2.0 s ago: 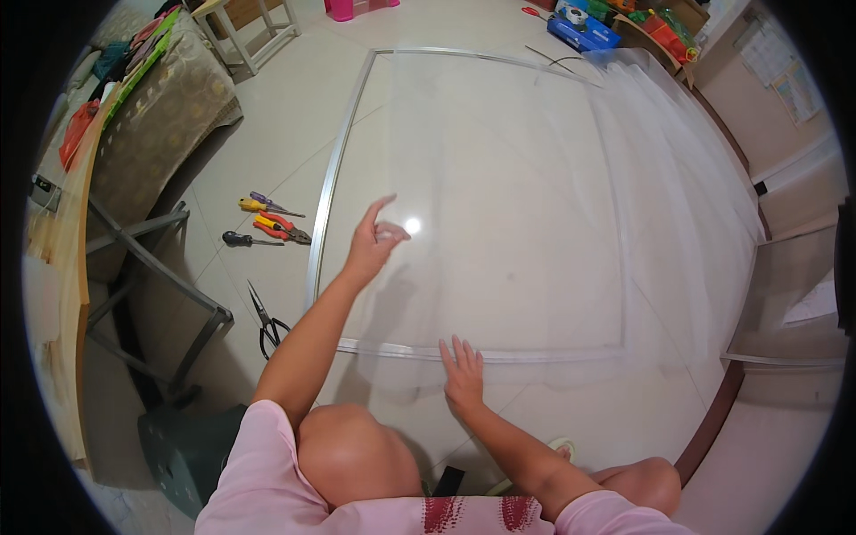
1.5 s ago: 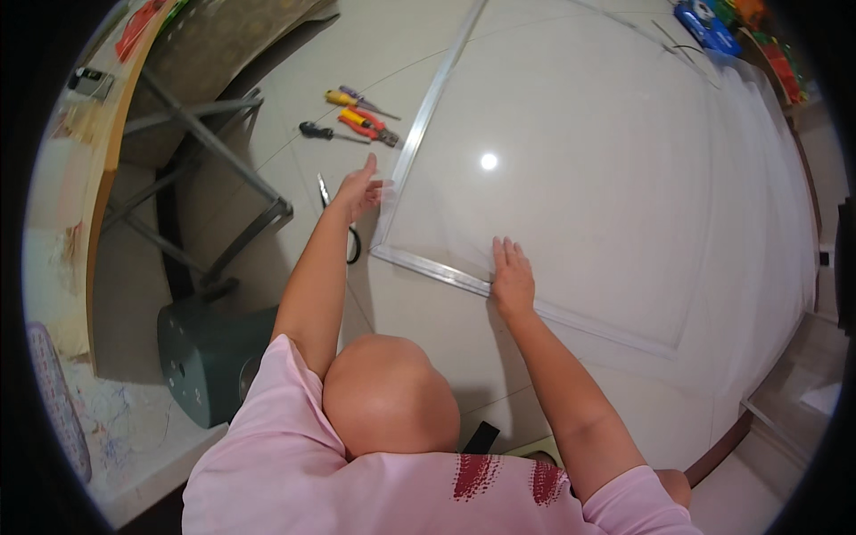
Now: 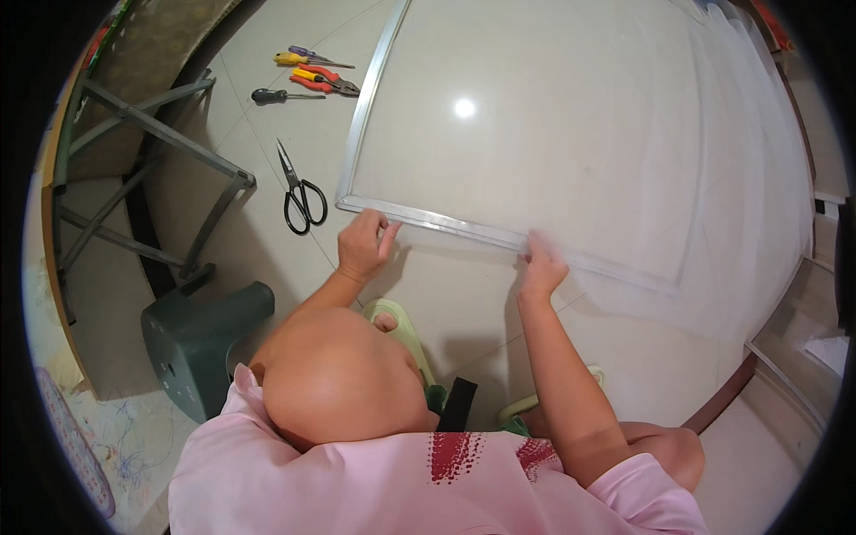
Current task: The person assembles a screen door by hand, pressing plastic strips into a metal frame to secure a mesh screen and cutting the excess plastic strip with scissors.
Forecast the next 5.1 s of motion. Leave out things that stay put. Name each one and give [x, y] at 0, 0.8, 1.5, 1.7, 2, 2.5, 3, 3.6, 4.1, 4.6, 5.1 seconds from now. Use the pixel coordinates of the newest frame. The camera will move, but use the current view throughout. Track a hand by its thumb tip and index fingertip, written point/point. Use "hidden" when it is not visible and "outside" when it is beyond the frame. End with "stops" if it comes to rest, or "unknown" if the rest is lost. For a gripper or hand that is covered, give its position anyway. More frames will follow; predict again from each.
white translucent mesh screen: [602, 140] [603, 165] [593, 163] [589, 158] [589, 151] [600, 135] [622, 132] [588, 147] [580, 136] [578, 133] [579, 129]
left hand: [394, 223]/[382, 227] [414, 238]/[419, 256] [400, 232]/[403, 237] [397, 240]/[398, 247] [392, 246]/[390, 252] [400, 228]/[399, 230] [379, 193]/[378, 193] [368, 216]/[366, 219] [374, 211]/[370, 216] [361, 208]/[356, 215] [364, 211]/[352, 211]
right hand: [531, 233]/[531, 233] [507, 254]/[533, 233] [508, 254]/[532, 226] [505, 261]/[536, 228] [514, 259]/[548, 228] [538, 247]/[581, 223] [614, 276]/[602, 270] [598, 249]/[601, 253] [638, 253]/[637, 257] [635, 257]/[634, 264] [635, 263]/[634, 267]

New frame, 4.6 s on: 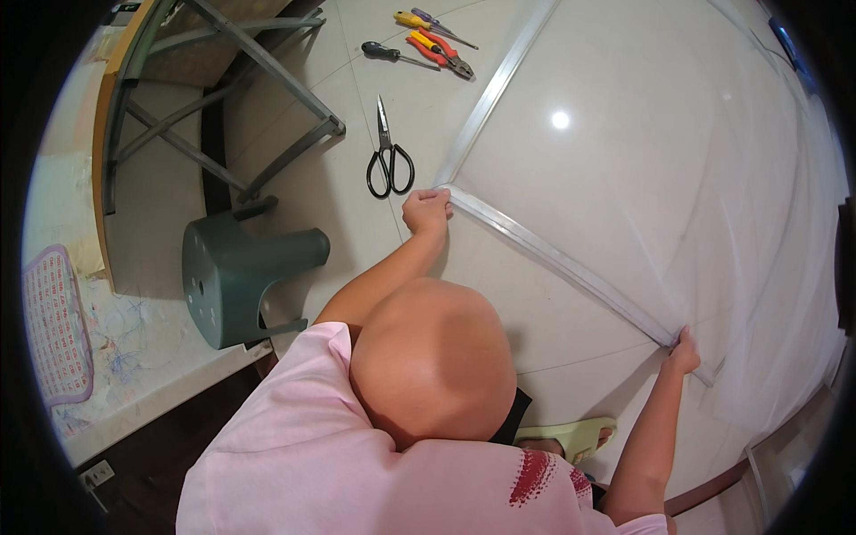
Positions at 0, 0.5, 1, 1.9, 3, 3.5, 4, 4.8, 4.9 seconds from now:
white translucent mesh screen: [675, 187] [677, 183] [674, 190] [697, 223] [680, 190] [705, 210] [704, 219] [687, 209] [688, 211]
left hand: [446, 191]/[439, 195] [447, 194]/[436, 190] [442, 194]/[429, 185] [437, 179]/[426, 171] [434, 188]/[429, 192] [444, 188]/[459, 173] [483, 199]/[496, 162] [466, 190]/[478, 156] [473, 193]/[484, 167]
right hand: [685, 326]/[682, 332] [683, 331]/[681, 336] [676, 331]/[672, 338] [674, 333]/[669, 351] [671, 336]/[667, 336] [670, 331]/[676, 326] [631, 279]/[643, 251] [607, 292]/[617, 265] [608, 295]/[615, 277]

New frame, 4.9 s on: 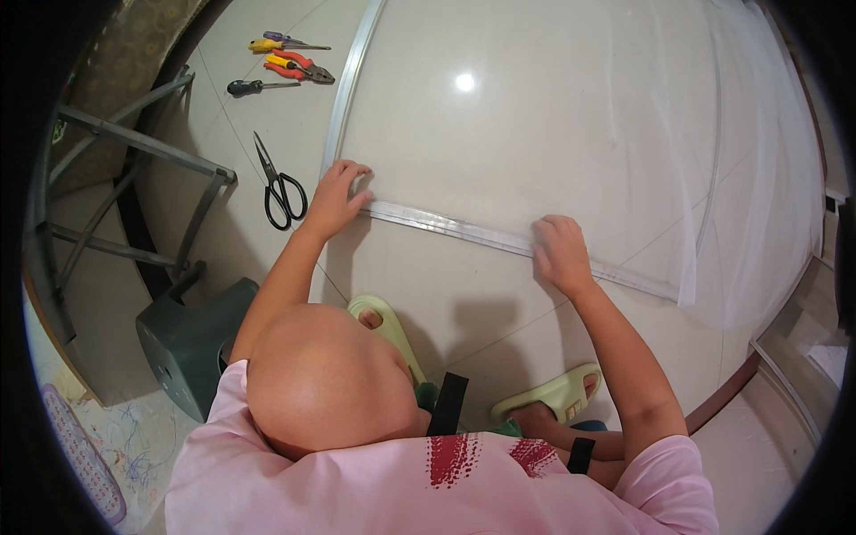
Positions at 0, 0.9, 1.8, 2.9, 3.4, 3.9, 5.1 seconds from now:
white translucent mesh screen: [595, 134] [574, 129] [568, 117] [588, 137] [584, 138] [574, 125] [587, 137]
left hand: [365, 193]/[366, 165] [358, 221]/[357, 218] [327, 201]/[324, 207] [324, 198]/[317, 200] [324, 198]/[317, 201] [324, 198]/[322, 201] [316, 200]/[312, 201]
right hand: [536, 246]/[537, 226] [536, 254]/[528, 244] [529, 263]/[523, 252] [526, 261]/[523, 253] [524, 260]/[523, 253] [528, 262]/[526, 252] [505, 246]/[518, 243]

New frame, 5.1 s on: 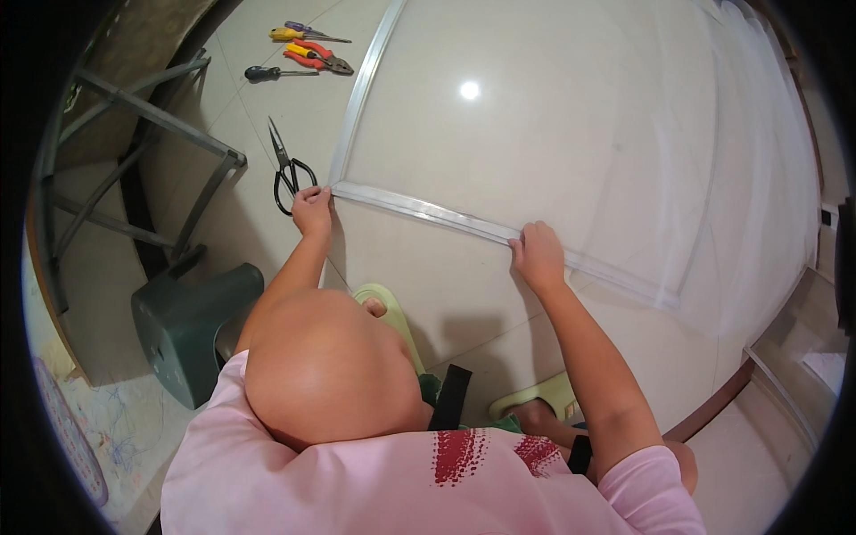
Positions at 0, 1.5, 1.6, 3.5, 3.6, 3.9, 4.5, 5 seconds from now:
white translucent mesh screen: [595, 140] [549, 101] [547, 101] [623, 155] [627, 161] [635, 166] [645, 168] [648, 176]
left hand: [328, 188]/[324, 189] [384, 230]/[363, 188] [382, 229]/[361, 188] [471, 277]/[502, 240] [472, 277]/[503, 240] [479, 277]/[507, 242] [526, 275]/[543, 246] [532, 273]/[563, 251]
right hand: [514, 242]/[526, 240] [533, 247]/[543, 245] [533, 248]/[543, 245] [518, 242]/[530, 241] [526, 244]/[538, 245] [540, 254]/[557, 252] [551, 257]/[568, 251] [580, 267]/[596, 264]

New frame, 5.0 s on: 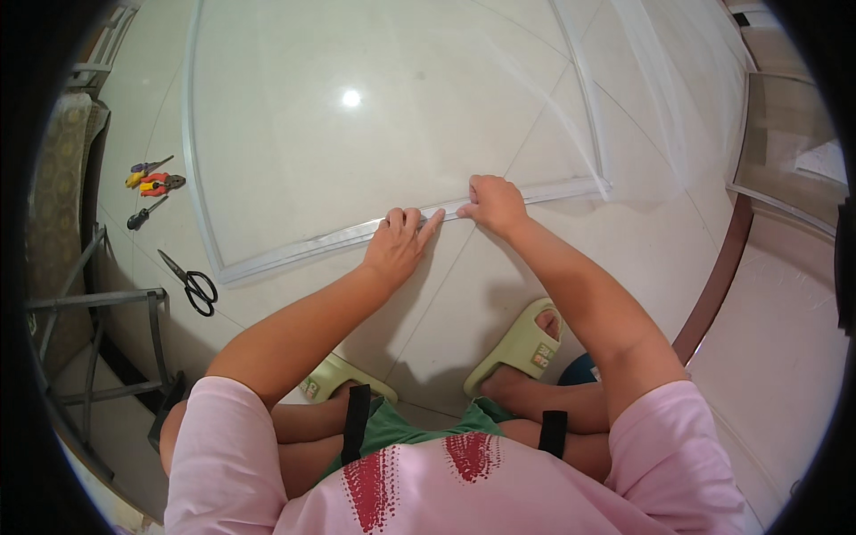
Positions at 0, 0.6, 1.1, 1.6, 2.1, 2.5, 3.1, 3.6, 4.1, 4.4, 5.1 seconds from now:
white translucent mesh screen: [475, 80] [521, 28] [535, 51] [544, 74] [545, 85] [544, 86] [553, 81] [544, 84] [554, 85] [557, 91] [544, 99]
left hand: [415, 250]/[431, 212] [443, 224]/[441, 208] [476, 214]/[481, 203] [465, 217]/[507, 190] [470, 215]/[504, 187] [473, 217]/[504, 193] [446, 231]/[485, 204] [432, 251]/[472, 223] [439, 249]/[474, 224] stops
right hand: [461, 215]/[478, 201] [486, 207]/[496, 197] [494, 203]/[498, 197] [555, 187]/[552, 181] [548, 187]/[545, 193] [547, 192]/[546, 196] [598, 200]/[589, 207] [582, 153]/[591, 159] [594, 147]/[609, 126] [602, 152]/[621, 135] [560, 232]/[562, 244]

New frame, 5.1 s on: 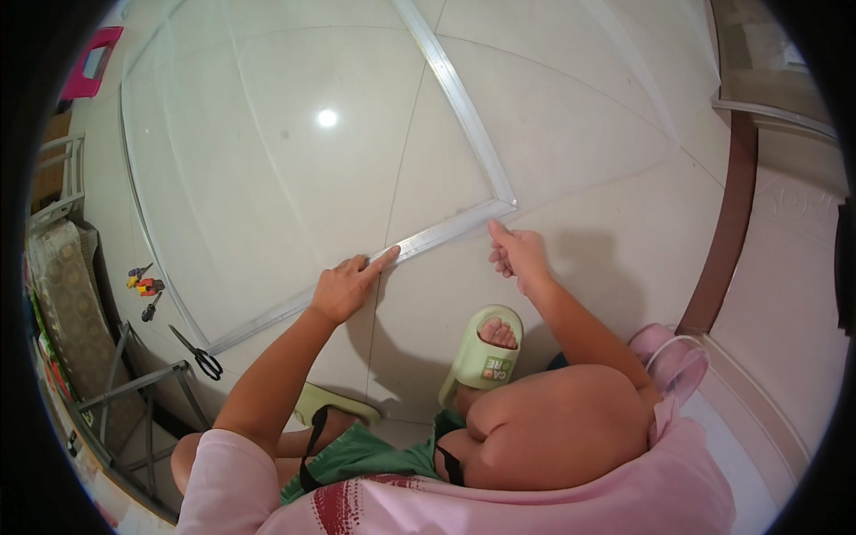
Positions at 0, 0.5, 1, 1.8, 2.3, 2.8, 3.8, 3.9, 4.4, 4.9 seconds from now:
white translucent mesh screen: [421, 87] [421, 83] [408, 82] [230, 185] [205, 200] [203, 198] [215, 185] [217, 183] [228, 185] [235, 181]
left hand: [367, 277]/[394, 248] [372, 277]/[395, 241] [357, 283]/[372, 247] [218, 344]/[218, 344] [218, 333]/[210, 340] [209, 336]/[204, 344] [203, 342]/[205, 342] [207, 340]/[209, 339] [224, 345]/[225, 346] [227, 350]/[229, 350]
right hand: [489, 230]/[498, 241] [507, 203]/[510, 210] [503, 196]/[509, 210] [247, 274]/[239, 256] [244, 276]/[235, 265] [242, 272]/[236, 268] [271, 324]/[263, 318] [269, 322]/[264, 318] [281, 318]/[275, 319] [287, 315]/[281, 317]

